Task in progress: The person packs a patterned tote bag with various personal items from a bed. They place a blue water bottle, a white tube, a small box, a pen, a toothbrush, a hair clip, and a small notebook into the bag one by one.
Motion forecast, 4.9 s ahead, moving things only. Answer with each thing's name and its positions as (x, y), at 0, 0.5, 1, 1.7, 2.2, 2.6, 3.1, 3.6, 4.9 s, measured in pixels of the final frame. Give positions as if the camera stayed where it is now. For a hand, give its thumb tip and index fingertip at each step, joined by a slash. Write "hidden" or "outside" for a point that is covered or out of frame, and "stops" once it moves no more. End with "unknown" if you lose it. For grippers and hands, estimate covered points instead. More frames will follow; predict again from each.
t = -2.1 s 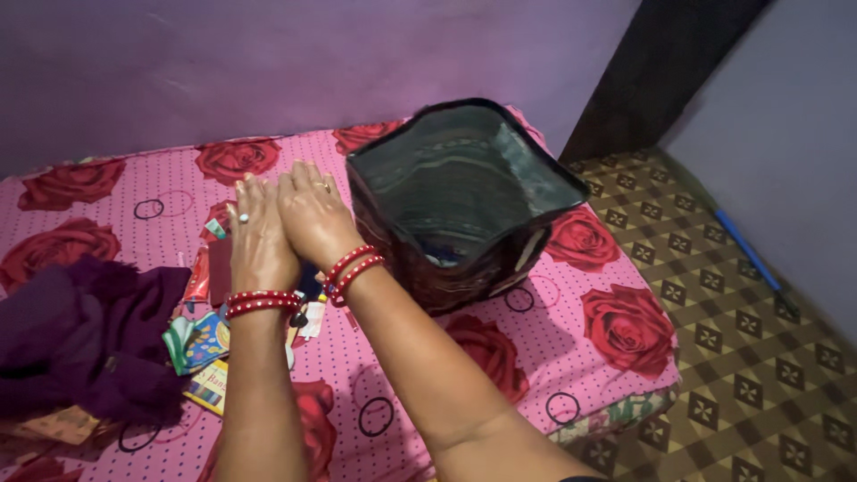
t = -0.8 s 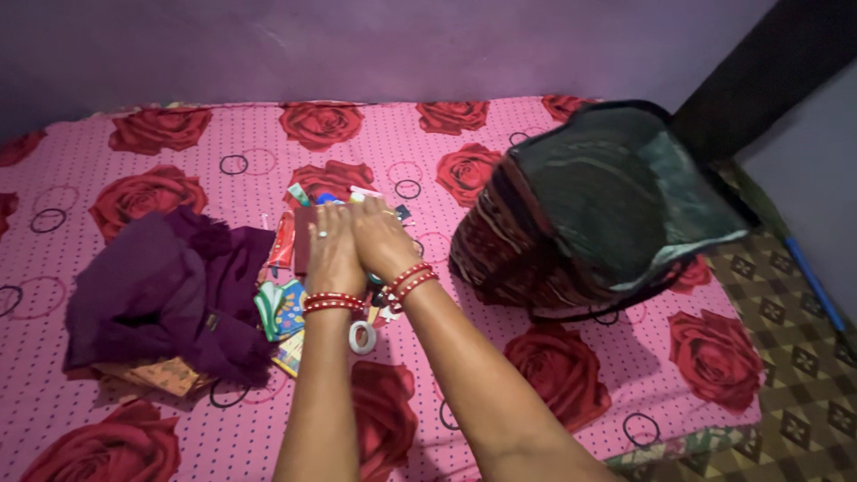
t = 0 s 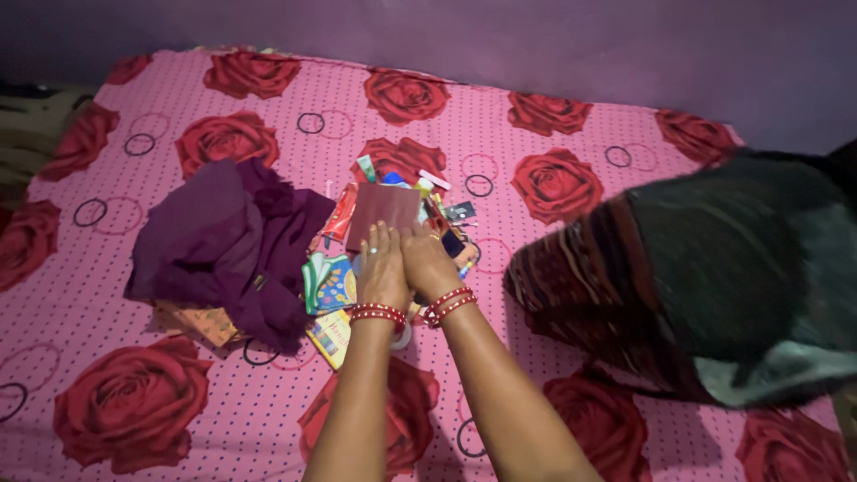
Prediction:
clear toothbrush with blue grip: (329, 191) (329, 191) (329, 191) (329, 191) (329, 191) (340, 194) (337, 198) (334, 134) (395, 71)
left hand: (399, 272)/(390, 229) (374, 267)/(368, 238) (364, 254)/(359, 230) (355, 237)/(355, 217) (334, 215)/(326, 198) (330, 207)/(326, 198) (318, 223)/(318, 213) (310, 143)/(306, 138) (390, 89)/(373, 82)
right hand: (408, 252)/(403, 235) (383, 257)/(378, 243) (371, 244)/(369, 238) (357, 204)/(354, 201) (360, 180)/(356, 188) (351, 199)/(342, 191) (350, 190)/(347, 185) (348, 154)/(351, 148) (421, 155)/(402, 149)

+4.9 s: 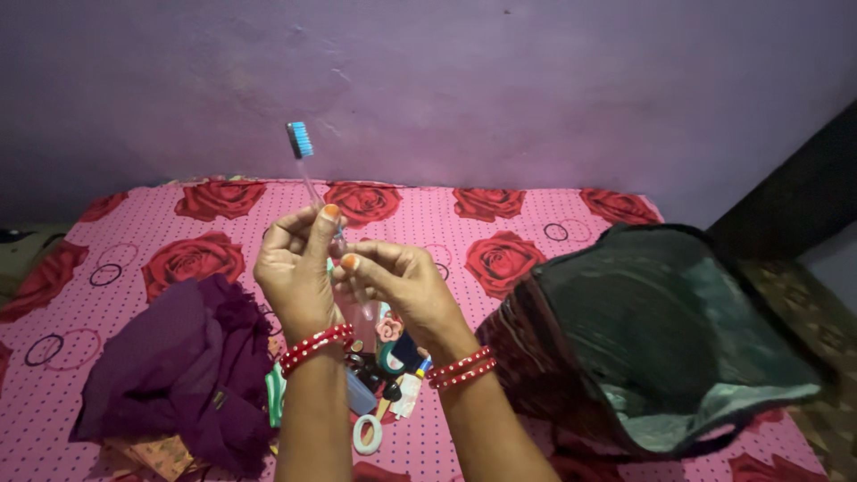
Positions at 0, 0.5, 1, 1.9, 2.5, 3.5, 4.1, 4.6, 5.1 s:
clear toothbrush with blue grip: (320, 205) (345, 243) (382, 271) (454, 267) (515, 270) (593, 236) (730, 307) (740, 271) (778, 260)
left hand: (325, 213)/(313, 209) (287, 194)/(237, 167) (254, 224)/(268, 205) (354, 234)/(344, 207) (409, 246)/(416, 220) (573, 255)/(570, 228) (636, 298)/(641, 275) (604, 297)/(605, 283) (630, 279)/(626, 265)
right hand: (354, 261)/(339, 257) (394, 268)/(384, 252) (435, 276)/(425, 253) (571, 259)/(560, 242) (632, 272)/(668, 248) (589, 285)/(569, 271) (712, 262)/(706, 230) (760, 217)/(748, 204) (789, 220)/outside

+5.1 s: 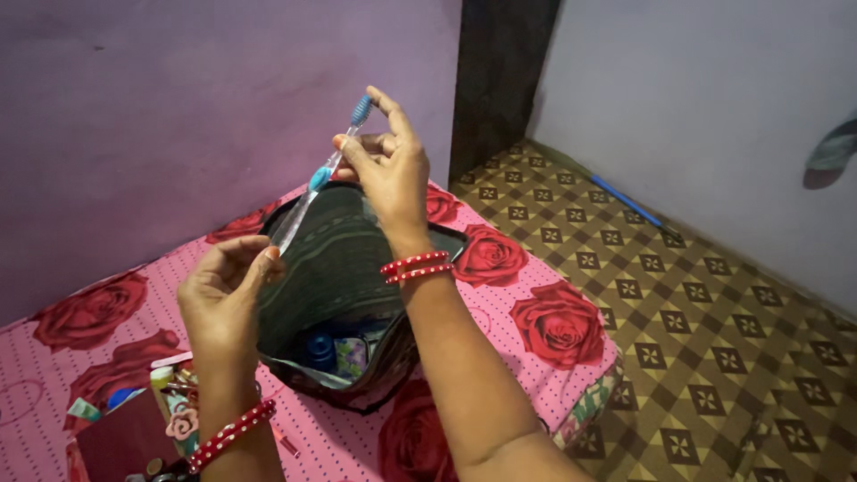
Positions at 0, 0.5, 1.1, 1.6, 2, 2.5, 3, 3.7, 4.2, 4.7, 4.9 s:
clear toothbrush with blue grip: (319, 181) (328, 178) (298, 194) (336, 216) (335, 237) (348, 252) (344, 222) hidden hidden hidden hidden
left hand: (271, 250)/(265, 239) (281, 244)/(277, 231) (209, 230)/(202, 223) (264, 249)/(271, 247) (264, 256)/(268, 260) (274, 257)/(276, 256) (358, 269)/(348, 258) (353, 258)/(342, 265) (317, 253)/(309, 243) (264, 258)/(265, 245) (230, 279)/(230, 267)
right hand: (341, 140)/(371, 89) (358, 131)/(384, 91) (380, 155)/(376, 154) (392, 162)/(386, 165) (386, 188)/(389, 193) (389, 226)/(396, 222) (345, 224)/(349, 213) (341, 231)/(338, 232) (317, 244)/(316, 244) (264, 256)/(271, 249) (228, 274)/(234, 268)

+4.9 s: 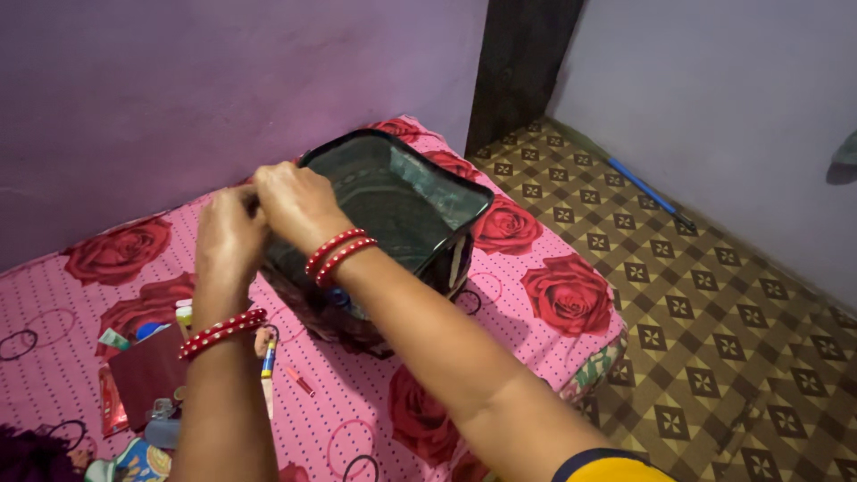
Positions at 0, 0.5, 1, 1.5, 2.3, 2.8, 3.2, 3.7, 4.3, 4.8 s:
left hand: (267, 202)/(266, 193) (177, 256)/(175, 231) (117, 310)/(123, 303) (105, 345)/(96, 326) (111, 377)/(107, 352) (140, 407)/(134, 387) (154, 433)/(153, 415) (183, 426)/(187, 415) (158, 392)/(162, 384) (171, 391)/(172, 386)
right hand: (264, 199)/(269, 194) (174, 247)/(178, 246) (106, 304)/(113, 306) (104, 333)/(113, 336) (127, 357)/(128, 355) (155, 397)/(159, 394) (163, 430)/(161, 418) (190, 418)/(189, 413) (160, 395)/(161, 387) (176, 390)/(177, 383)

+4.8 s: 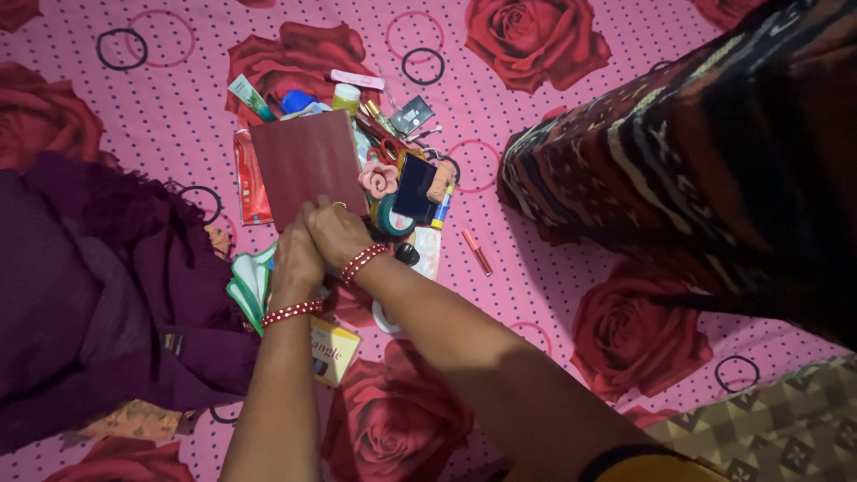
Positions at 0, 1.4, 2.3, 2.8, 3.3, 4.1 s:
small clear hair clip: hidden (290, 205) (514, 127) outside outside outside
left hand: (315, 227)/(311, 216) (281, 206)/(276, 183) (484, 125)/(471, 93) outside outside outside
right hand: (317, 225)/(316, 214) (291, 204)/(284, 161) (569, 126)/(593, 5) outside outside outside

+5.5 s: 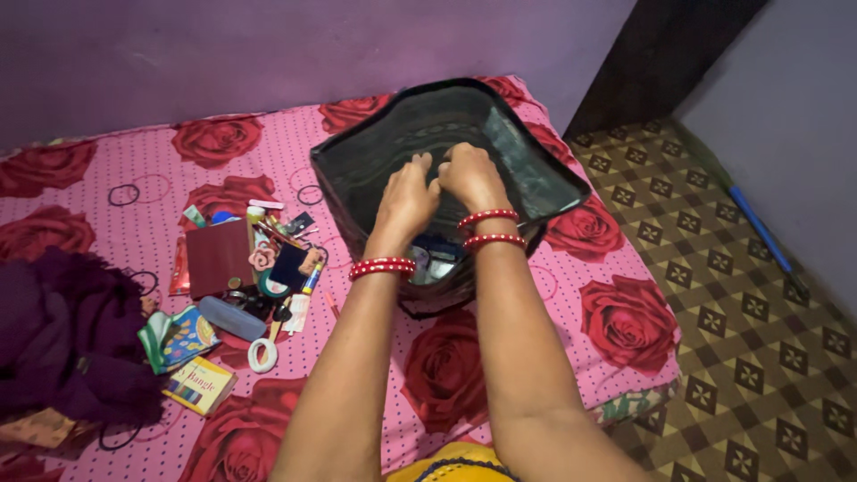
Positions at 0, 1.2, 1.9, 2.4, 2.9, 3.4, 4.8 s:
left hand: (436, 184)/(422, 154) (238, 185)/(226, 135) (194, 211)/(180, 173) (218, 218)/(200, 178) (231, 220)/(219, 189) (251, 221)/(244, 195) (282, 258)/(279, 234)
right hand: (444, 170)/(449, 158) (259, 170)/(250, 135) (217, 199)/(200, 172) (231, 203)/(220, 180) (233, 207)/(229, 192) (253, 210)/(254, 195) (282, 251)/(287, 235)

